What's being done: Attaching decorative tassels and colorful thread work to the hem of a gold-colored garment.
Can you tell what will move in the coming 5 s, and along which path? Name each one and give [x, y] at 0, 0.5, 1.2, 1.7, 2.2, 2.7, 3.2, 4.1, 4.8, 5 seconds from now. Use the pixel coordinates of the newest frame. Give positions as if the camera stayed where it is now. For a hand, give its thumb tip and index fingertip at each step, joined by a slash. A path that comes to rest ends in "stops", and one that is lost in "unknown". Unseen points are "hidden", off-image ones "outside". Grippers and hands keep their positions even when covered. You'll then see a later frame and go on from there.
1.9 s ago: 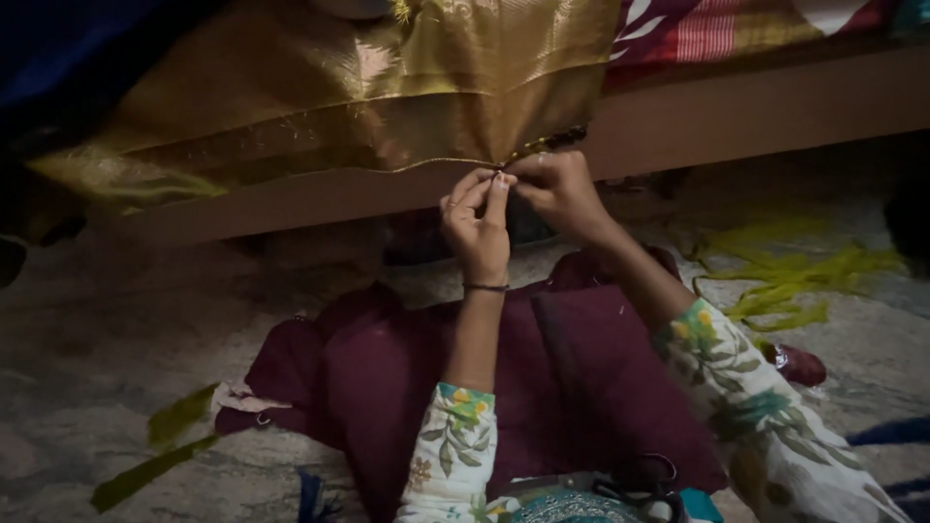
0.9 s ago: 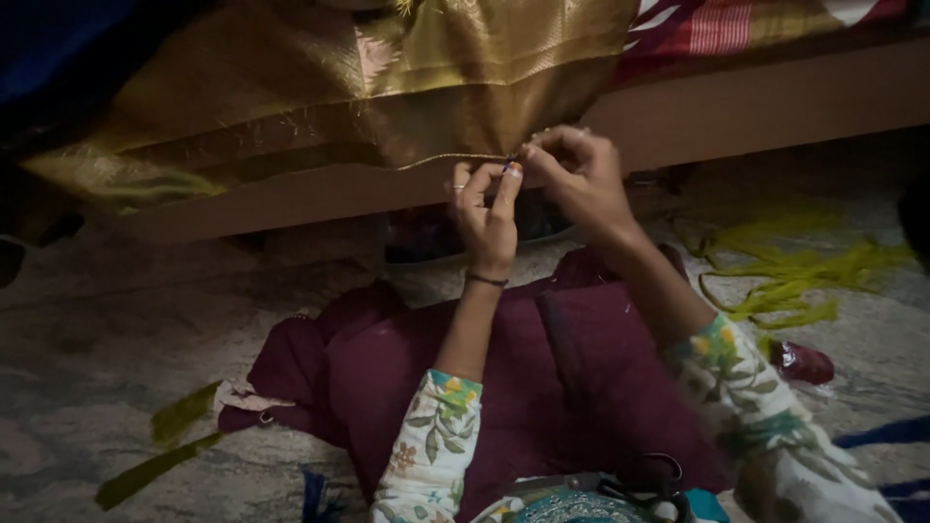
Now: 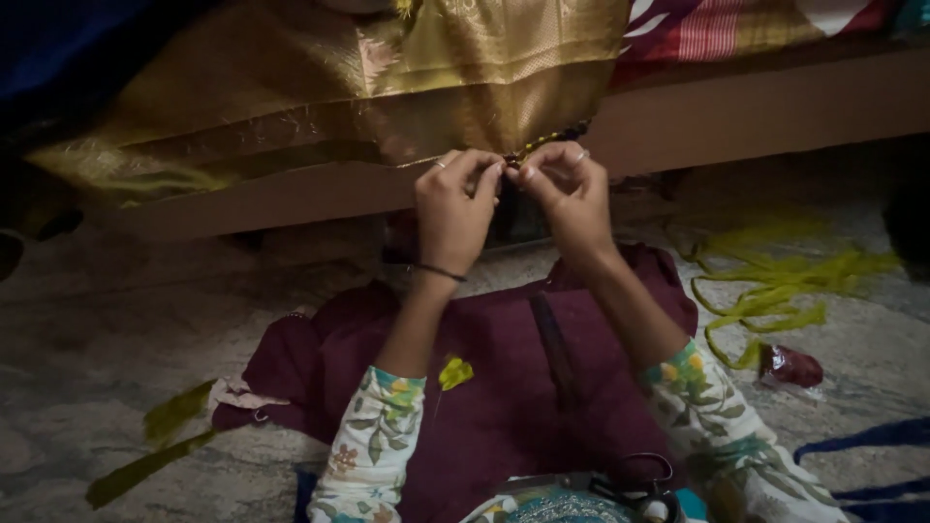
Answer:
gold silk saree: [395, 84] [389, 89] [387, 90] [388, 100] [385, 96] [383, 95] [384, 97] [381, 85] [369, 83] [363, 93]
black-handled scissors: [628, 488] [628, 488] [628, 488] [628, 488] [628, 488] [628, 488] [628, 488] [628, 488] [598, 486] [606, 462]
short dark blue thread bundle: [509, 196] [512, 205] [504, 207] [509, 207] [506, 206] [510, 210] [512, 218] [493, 190] [485, 203] [484, 194]
left hand: [498, 164]/[497, 160] [504, 177]/[498, 171] [481, 155]/[474, 163] [504, 169]/[504, 162] [489, 166]/[487, 165] [485, 164]/[479, 166] [506, 155]/[510, 182] [492, 167]/[471, 150] [473, 157]/[466, 164] [467, 167]/[458, 182]
right hand: [524, 170]/[529, 164] [522, 173]/[513, 162] [521, 172]/[526, 175] [521, 165]/[519, 148] [522, 161]/[523, 151] [535, 166]/[539, 161] [529, 156]/[529, 156] [578, 458]/[578, 451] [624, 511]/[609, 480] [619, 492]/[624, 463]

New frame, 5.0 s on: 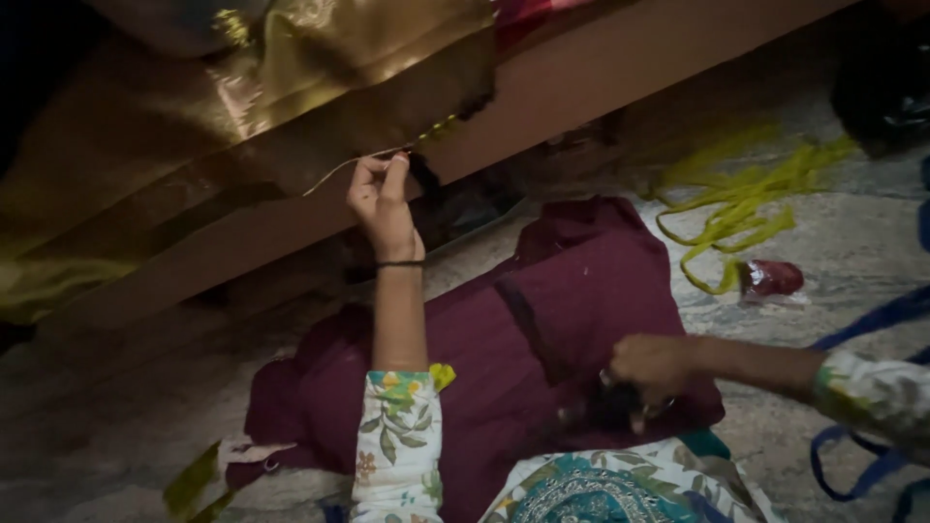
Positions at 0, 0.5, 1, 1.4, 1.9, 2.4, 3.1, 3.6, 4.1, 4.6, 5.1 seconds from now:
black-handled scissors: [596, 407] [549, 217] [540, 217] [533, 208] [534, 205] [552, 192] [562, 153] [550, 143] [540, 142] [544, 148] [599, 335]
short dark blue thread bundle: [424, 177] [425, 183] [416, 199] [415, 202] [415, 201] [423, 175] [422, 220] [422, 232] [426, 233] [432, 228] [409, 231]
left hand: [399, 155]/[395, 173] [405, 165]/[385, 174] [395, 171]/[369, 170] [398, 174]/[380, 168] [400, 173]/[385, 174] [406, 156]/[406, 154] [429, 168]/[446, 166] [431, 173]/[446, 176] [434, 176]/[445, 198] [435, 177]/[444, 181] [414, 185]/[430, 184]
right hand: [636, 431]/[635, 401] [597, 265]/[613, 270] [601, 251]/[618, 255] [591, 241]/[612, 245] [592, 239]/[610, 240] [613, 227]/[609, 216] [630, 204]/[660, 175] [615, 187]/[633, 145] [611, 159]/[584, 124] [637, 152]/[597, 124] [624, 360]/[650, 333]

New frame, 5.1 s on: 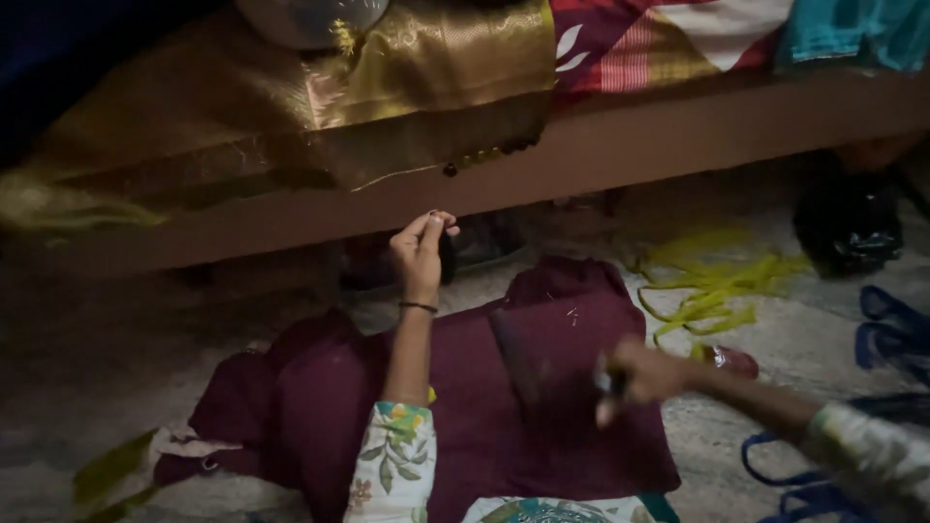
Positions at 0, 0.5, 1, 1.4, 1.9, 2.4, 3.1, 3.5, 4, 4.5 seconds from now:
black-handled scissors: [589, 389] [585, 510] stops
short dark blue thread bundle: [446, 257] [497, 250] [519, 288] [578, 346] [590, 337] [590, 337] [590, 337] [592, 342] [615, 344] [601, 347]
left hand: [435, 214]/[450, 216] [464, 219]/[481, 220] [448, 249]/[458, 247] [389, 245]/[379, 249] [445, 190]/[451, 191] [449, 188]/[449, 185] [464, 177]/[469, 190] [468, 198]/[470, 189] [454, 171]/[457, 174] [493, 186]/[497, 190]
right hand: [601, 418]/[627, 397] [490, 314]/[498, 255] [547, 319]/[546, 314] [610, 396]/[607, 364] [526, 166]/[489, 166] [476, 172]/[474, 166] [599, 354]/[595, 344] [603, 376]/[599, 370] [581, 343]/[576, 338] [551, 336]/[535, 324]

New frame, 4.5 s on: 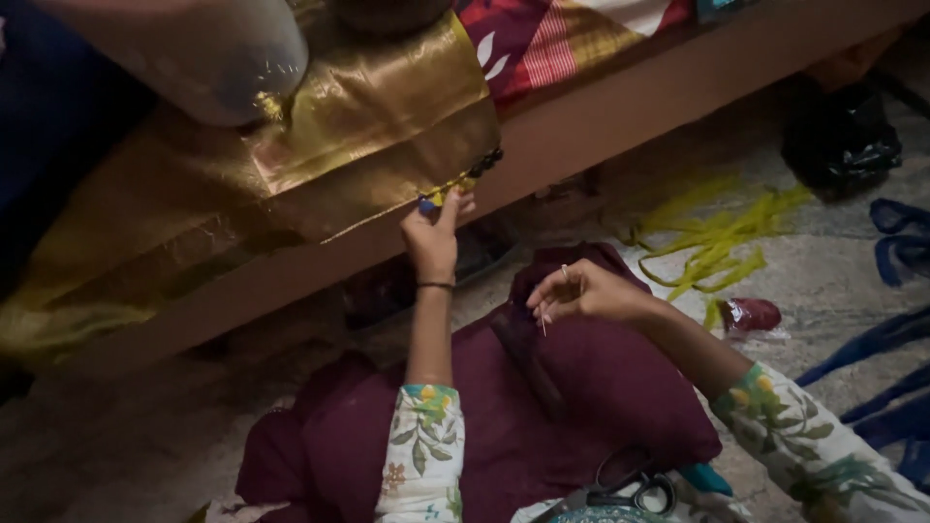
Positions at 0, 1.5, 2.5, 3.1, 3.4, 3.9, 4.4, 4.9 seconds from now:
short dark blue thread bundle: [526, 302] [518, 195] [500, 139] [524, 142] [514, 143] [499, 240] [432, 260] [422, 261]
left hand: [456, 191]/[462, 194] [412, 198]/[426, 203] [401, 201]/[373, 179] [390, 181]/[387, 184] [387, 186]/[381, 188] [393, 203]/[386, 206] [395, 214]/[399, 214] [393, 211]/[402, 219]
right hand: [549, 319]/[531, 310] [509, 141]/[508, 150] [481, 72]/[477, 70] [478, 60]/[480, 67] [479, 61]/[483, 67] [499, 198]/[489, 189] [428, 224]/[424, 222] [421, 222]/[414, 212]

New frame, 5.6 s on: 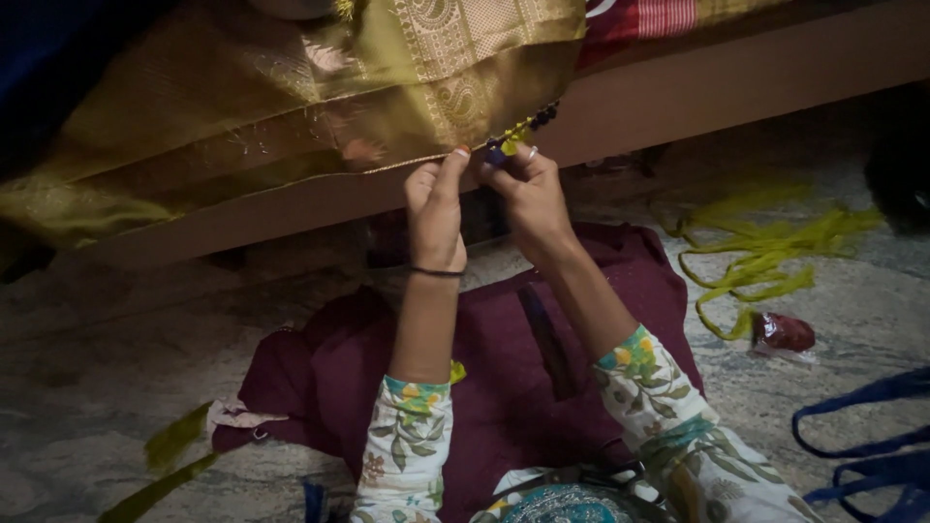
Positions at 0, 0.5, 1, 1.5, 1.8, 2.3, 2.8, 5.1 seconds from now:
short dark blue thread bundle: [493, 214] [493, 214] [491, 212] hidden hidden hidden hidden [496, 97]
left hand: [458, 152]/[464, 167] [459, 151]/[468, 162] [459, 151]/[468, 162] [463, 151]/[468, 160] [470, 151]/[471, 158] [452, 119]/[457, 119] [475, 154]/[467, 141] [461, 167]/[444, 145]
right hand: [482, 169]/[479, 158] [484, 172]/[479, 160] [486, 169]/[479, 155] [487, 172]/[506, 143] [489, 158]/[488, 129] [479, 149]/[470, 146] [498, 145]/[490, 138] outside/[553, 1]

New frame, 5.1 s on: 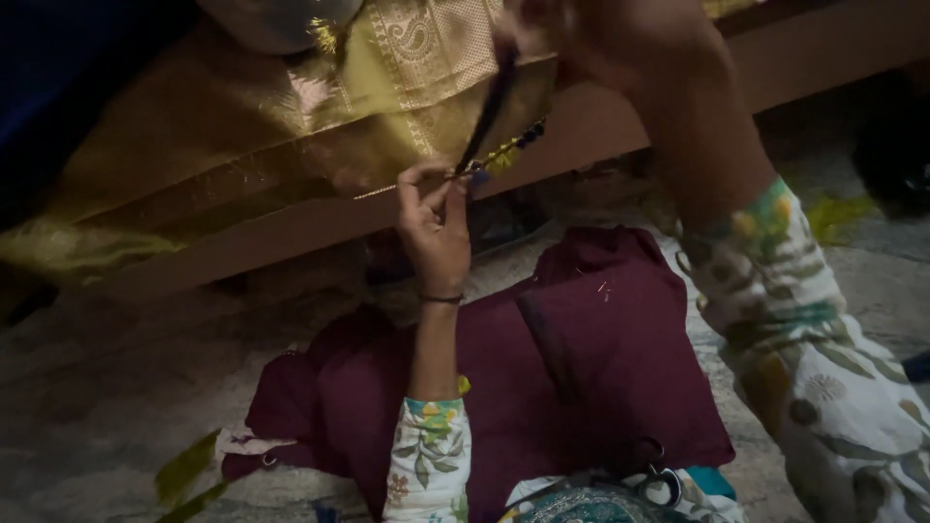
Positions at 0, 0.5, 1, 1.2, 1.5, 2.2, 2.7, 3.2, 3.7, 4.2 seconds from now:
short dark blue thread bundle: [488, 110] [463, 211] [497, 298] [556, 314] [534, 288] [484, 233] [484, 234] hidden hidden hidden
left hand: [457, 179]/[440, 159] [452, 183]/[439, 199] [448, 187]/[430, 183] [444, 166]/[441, 149] [441, 161]/[441, 159] [445, 175]/[454, 183] [446, 173]/[459, 178] [449, 174]/[453, 182] [479, 180]/[481, 152] [464, 157]/[476, 147]
right hand: outside/[536, 19] [481, 268]/[478, 268] [500, 289]/[508, 313] [489, 262]/[500, 273] [487, 218]/[477, 205] [473, 194]/[467, 190] [470, 189]/[464, 184] [502, 182]/[515, 168] [490, 165]/[493, 157] [479, 108]/[468, 116]

